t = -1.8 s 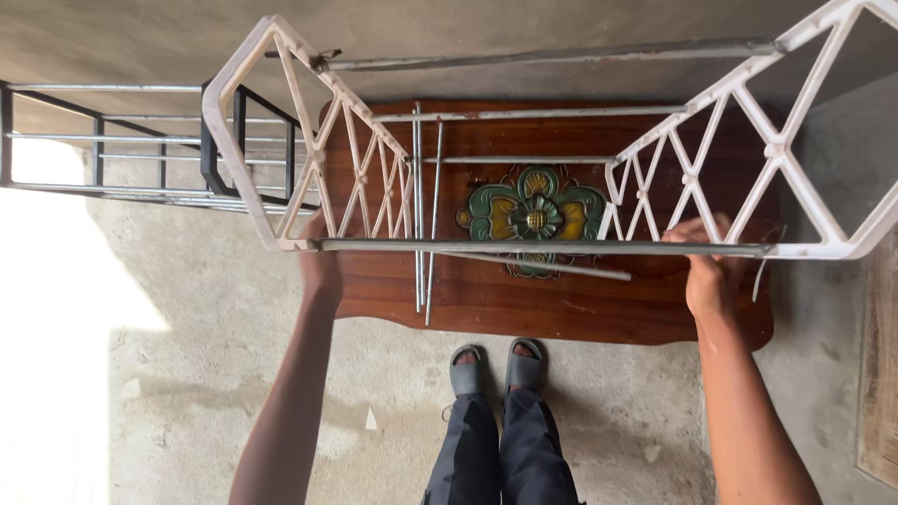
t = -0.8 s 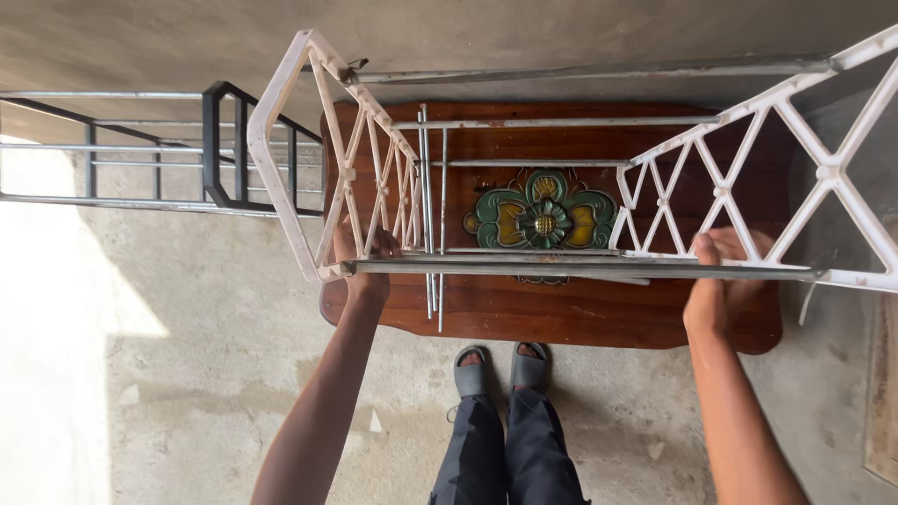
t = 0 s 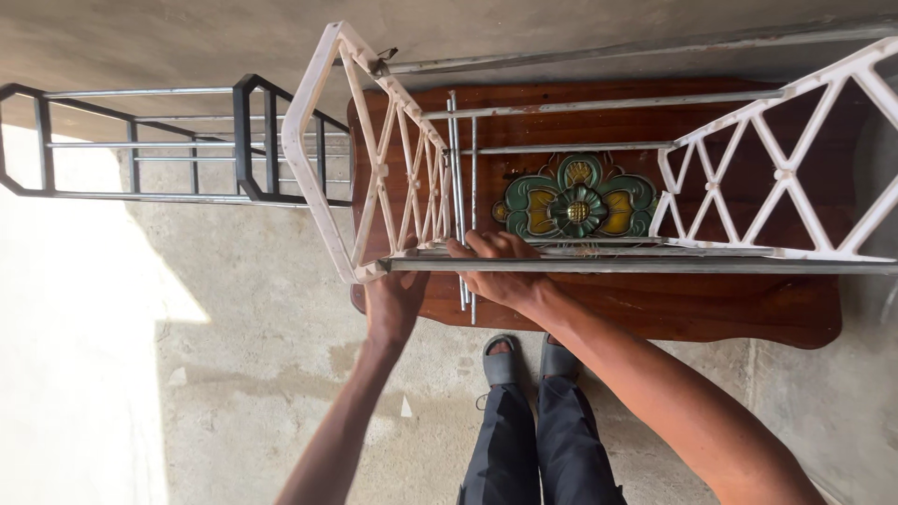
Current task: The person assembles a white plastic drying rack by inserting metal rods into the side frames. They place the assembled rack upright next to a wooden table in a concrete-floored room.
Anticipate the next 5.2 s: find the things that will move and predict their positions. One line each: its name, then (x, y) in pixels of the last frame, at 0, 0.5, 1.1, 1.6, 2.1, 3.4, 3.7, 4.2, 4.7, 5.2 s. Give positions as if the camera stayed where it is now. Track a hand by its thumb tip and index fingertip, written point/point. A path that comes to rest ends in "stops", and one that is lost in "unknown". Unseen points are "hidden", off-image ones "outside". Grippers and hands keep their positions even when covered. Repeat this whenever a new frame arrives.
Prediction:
white plastic rack with metal rods: (561, 180) (555, 176) (570, 181) (575, 183) (572, 184) (576, 190) stops
left hand: (426, 266)/(416, 245) (426, 260)/(412, 240) (438, 272)/(423, 257) (640, 294)/(645, 250) (642, 262)/(646, 250) (666, 254)/(665, 237) (673, 259)/(666, 244) (656, 269)/(659, 254) (671, 260)/(661, 245) (662, 250)/(661, 244)
right hand: (458, 259)/(451, 245) (449, 248)/(448, 246) (469, 273)/(469, 246) (707, 264)/(728, 240) (717, 258)/(719, 242) (716, 253)/(722, 237) (714, 254)/(719, 239) (711, 252)/(711, 245) (712, 250)/(715, 238) (713, 253)/(717, 239)

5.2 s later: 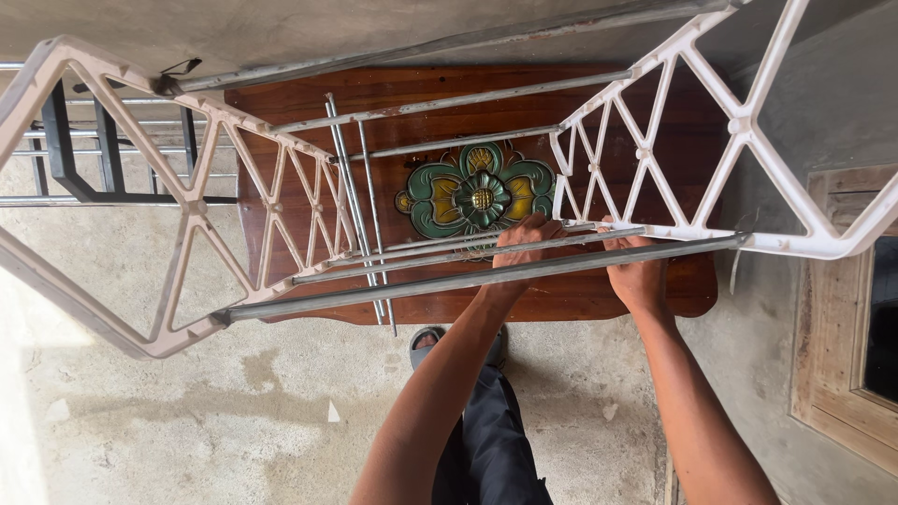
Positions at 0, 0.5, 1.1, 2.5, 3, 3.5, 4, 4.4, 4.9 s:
metal rod: (377, 224) (377, 224) (377, 224) (370, 220) (468, 316) (510, 372) (528, 364) (465, 286) (476, 252)
left hand: (557, 234)/(557, 228) (556, 242)/(553, 233) (525, 295)/(511, 294) (396, 278)/(392, 288) (493, 356)/(493, 360) (536, 426)/(525, 417) (307, 333)/(278, 310) (315, 266)/(272, 230) (294, 249)/(279, 218)
right hand: (601, 234)/(605, 221) (596, 240)/(599, 220) (587, 244)/(607, 213) (559, 358)/(564, 347) (527, 334)/(517, 328) (511, 353)/(510, 351) (537, 332)/(528, 301) (452, 256)/(438, 228) (443, 234)/(425, 211)

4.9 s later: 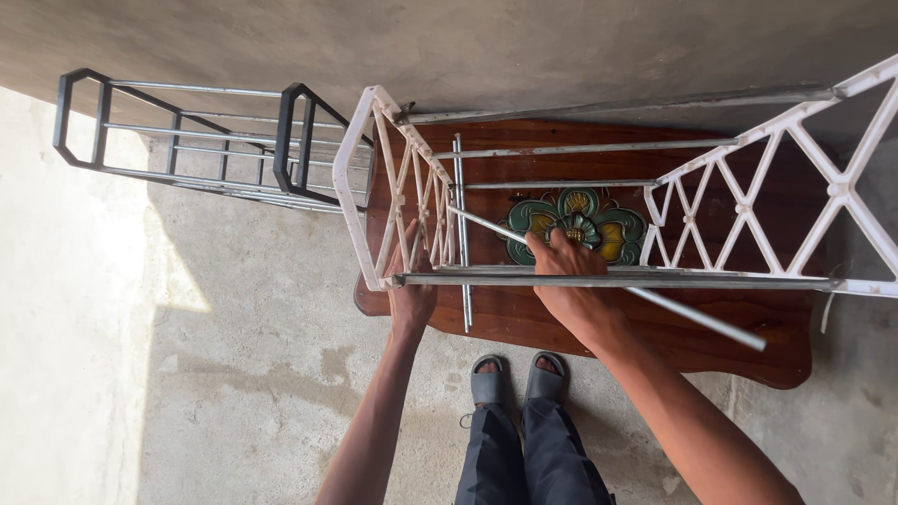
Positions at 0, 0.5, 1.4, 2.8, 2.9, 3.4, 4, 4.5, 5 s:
white plastic rack with metal rods: (572, 213) (570, 213) (569, 215) (574, 220) (575, 222) (573, 223) (567, 220) (569, 224) (550, 235)
metal rod: (596, 272) (568, 227) (571, 224) (580, 218) (577, 224) (583, 223) (571, 217) (572, 225) (558, 234)
left hand: (421, 251)/(414, 224) (417, 253)/(414, 227) (424, 258)/(423, 251) (435, 259)/(415, 221) (436, 258)/(415, 219) (432, 267)/(413, 221) (433, 271)/(411, 242) (553, 363)/(551, 355) (693, 242)/(705, 207)
right hand: (547, 258)/(533, 237) (523, 227)/(513, 214) (520, 225)/(524, 221) (513, 225)/(520, 225) (512, 228)/(521, 231) (508, 229)/(533, 245) (500, 224)/(516, 234) (552, 253)/(553, 216) (791, 254)/(784, 235)

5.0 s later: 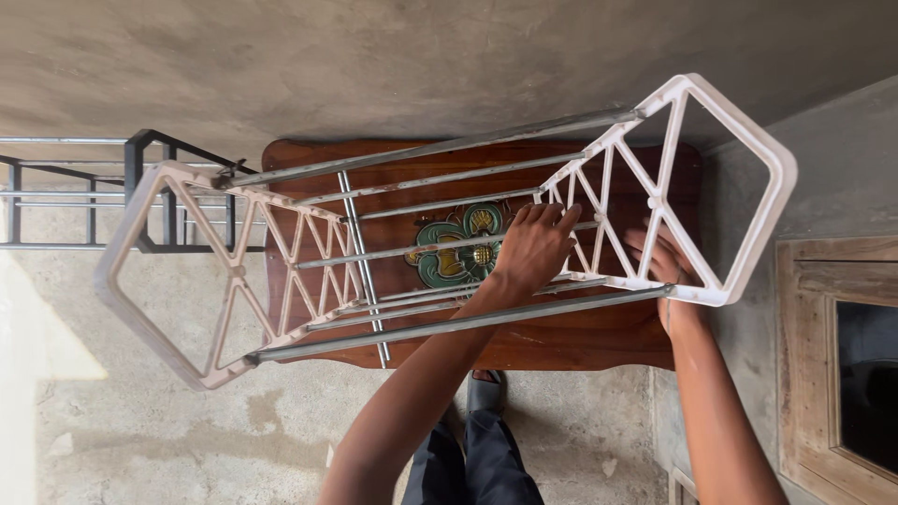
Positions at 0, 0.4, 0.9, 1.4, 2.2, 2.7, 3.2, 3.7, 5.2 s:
white plastic rack with metal rods: (449, 245) (449, 242) (449, 238) (450, 237) (443, 236) (452, 234) (462, 237) (463, 237) (483, 231)
metal rod: (449, 245) (447, 242) (448, 239) (451, 237) (443, 237) (445, 234) (470, 238) stops
left hand: (573, 239)/(579, 206) (560, 225)/(589, 210) (564, 221)/(588, 205) (565, 221)/(583, 208) (567, 217)/(577, 209) (577, 240)/(587, 192) (270, 405)/(302, 413) (302, 247)/(281, 209) (291, 206)/(318, 218)
right hand: (655, 241)/(650, 224) (607, 214)/(600, 200) (611, 211)/(602, 197) (613, 211)/(606, 200) (606, 209)/(601, 201) (605, 210)/(602, 202) (594, 335)/(591, 338) (397, 221)/(388, 190) (381, 187)/(384, 184)

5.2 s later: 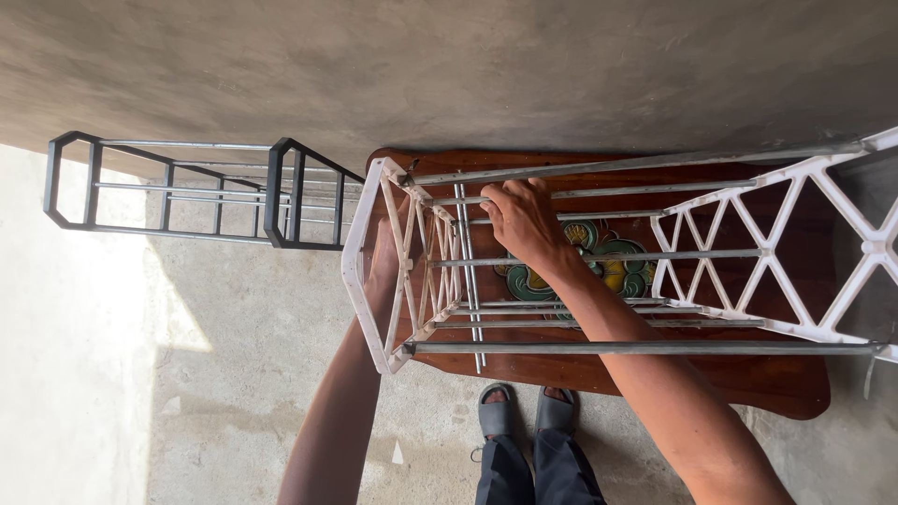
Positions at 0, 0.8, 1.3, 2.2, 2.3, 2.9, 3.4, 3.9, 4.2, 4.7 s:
white plastic rack with metal rods: (589, 258) (594, 267) (576, 271) (585, 253) (585, 253) (585, 253) (585, 253) (585, 253) (606, 256) (602, 258)
metal rod: (470, 278) (470, 278) (470, 278) (479, 270) (486, 291) outside outside (722, 394) (672, 311) (657, 301)
left hand: (397, 218)/(417, 230) (422, 221)/(423, 238) (398, 233)/(409, 220) (376, 322)/(376, 304) (360, 309)/(359, 289) (324, 481)/(318, 387) (513, 411)/(524, 387) (318, 301)/(312, 261) (435, 304)/(414, 249) (411, 299)/(406, 245)
right hand: (486, 205)/(489, 203) (484, 208)/(486, 204) (528, 378)/(524, 372) (490, 341)/(491, 346) (509, 372)/(511, 378) outside outside (587, 332)/(572, 314) (552, 287)/(532, 267) (545, 283)/(526, 259)

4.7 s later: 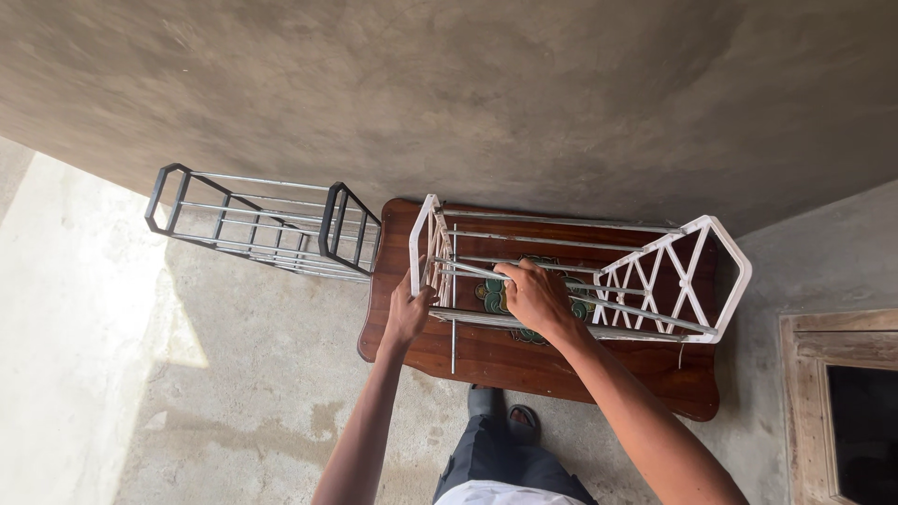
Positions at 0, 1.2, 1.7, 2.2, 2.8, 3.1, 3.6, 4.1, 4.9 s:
metal rod: (578, 297) (560, 276) (558, 271) (550, 269) (570, 270) (550, 273) (539, 284) stops
left hand: (425, 289)/(423, 257) (427, 295)/(423, 257) (424, 299)/(420, 263) (422, 300)/(418, 261) (490, 293)/(475, 255) (654, 298)/(660, 269) (658, 292)/(662, 285) (643, 286)/(661, 280) (648, 290)/(663, 279)
right hand: (511, 284)/(500, 269) (484, 275)/(499, 270) (484, 270)/(502, 280) (476, 272)/(498, 285) (647, 319)/(646, 313) (722, 324)/(743, 300) (688, 312)/(693, 297) (688, 315)/(702, 296) (692, 313)/(692, 298)

